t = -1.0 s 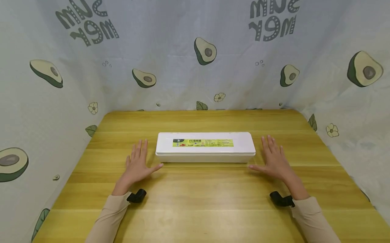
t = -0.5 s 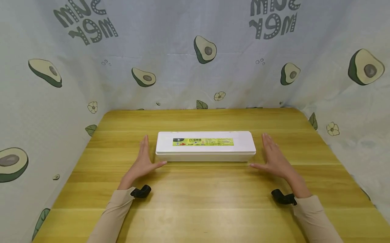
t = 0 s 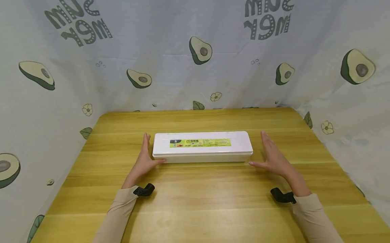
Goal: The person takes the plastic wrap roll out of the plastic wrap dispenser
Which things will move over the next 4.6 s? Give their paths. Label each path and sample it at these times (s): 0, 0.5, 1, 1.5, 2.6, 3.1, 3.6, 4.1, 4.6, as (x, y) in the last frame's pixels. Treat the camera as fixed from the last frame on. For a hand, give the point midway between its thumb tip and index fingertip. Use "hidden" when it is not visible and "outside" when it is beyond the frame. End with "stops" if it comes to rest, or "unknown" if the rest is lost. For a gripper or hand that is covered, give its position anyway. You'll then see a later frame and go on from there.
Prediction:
left hand: (161, 146) (165, 147) (170, 148) stops
right hand: (264, 147) (266, 147) (264, 146) (260, 143) (247, 141) (242, 141) (239, 141) (236, 141) (232, 141)

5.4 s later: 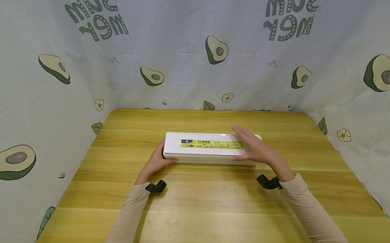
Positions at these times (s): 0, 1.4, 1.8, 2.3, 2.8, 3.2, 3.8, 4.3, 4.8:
right hand: (238, 143) (228, 145) (224, 145) (220, 146) (215, 148) stops

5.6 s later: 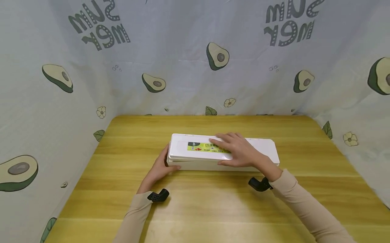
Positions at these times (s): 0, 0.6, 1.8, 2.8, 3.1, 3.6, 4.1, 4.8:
white dispenser lid with green label: (222, 148) (231, 148) (247, 149) (259, 150) (263, 151) (268, 151) (274, 153) (280, 154)
right hand: (221, 153) (229, 152) (245, 153) (256, 153) (259, 154) (265, 155) (269, 156) (276, 156)

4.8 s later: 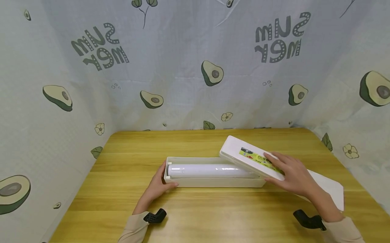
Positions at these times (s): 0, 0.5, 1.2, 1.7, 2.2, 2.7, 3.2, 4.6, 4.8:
white dispenser lid with green label: (277, 166) (283, 167) (288, 164) (294, 166) (300, 166) (307, 167) (311, 168) (321, 172) (323, 173)
right hand: (273, 168) (277, 168) (281, 165) (287, 165) (292, 165) (298, 164) (302, 164) (314, 165) (316, 165)

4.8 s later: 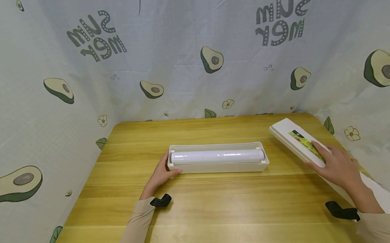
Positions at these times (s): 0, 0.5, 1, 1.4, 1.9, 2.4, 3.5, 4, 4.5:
white dispenser lid with green label: (324, 158) (329, 159) (332, 161) (334, 162) (339, 164) (342, 164) (350, 168) stops
right hand: (317, 151) (323, 152) (328, 153) (330, 154) (337, 156) (341, 156) (351, 159) stops

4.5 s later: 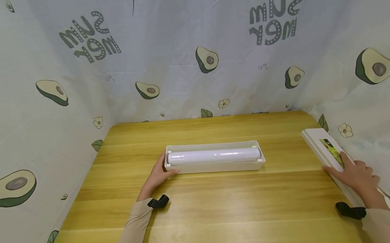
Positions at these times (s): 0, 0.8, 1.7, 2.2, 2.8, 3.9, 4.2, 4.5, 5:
right hand: (345, 158) (341, 154) (334, 149) (328, 147) (325, 146) (319, 145) (315, 146) (312, 145) (309, 143)

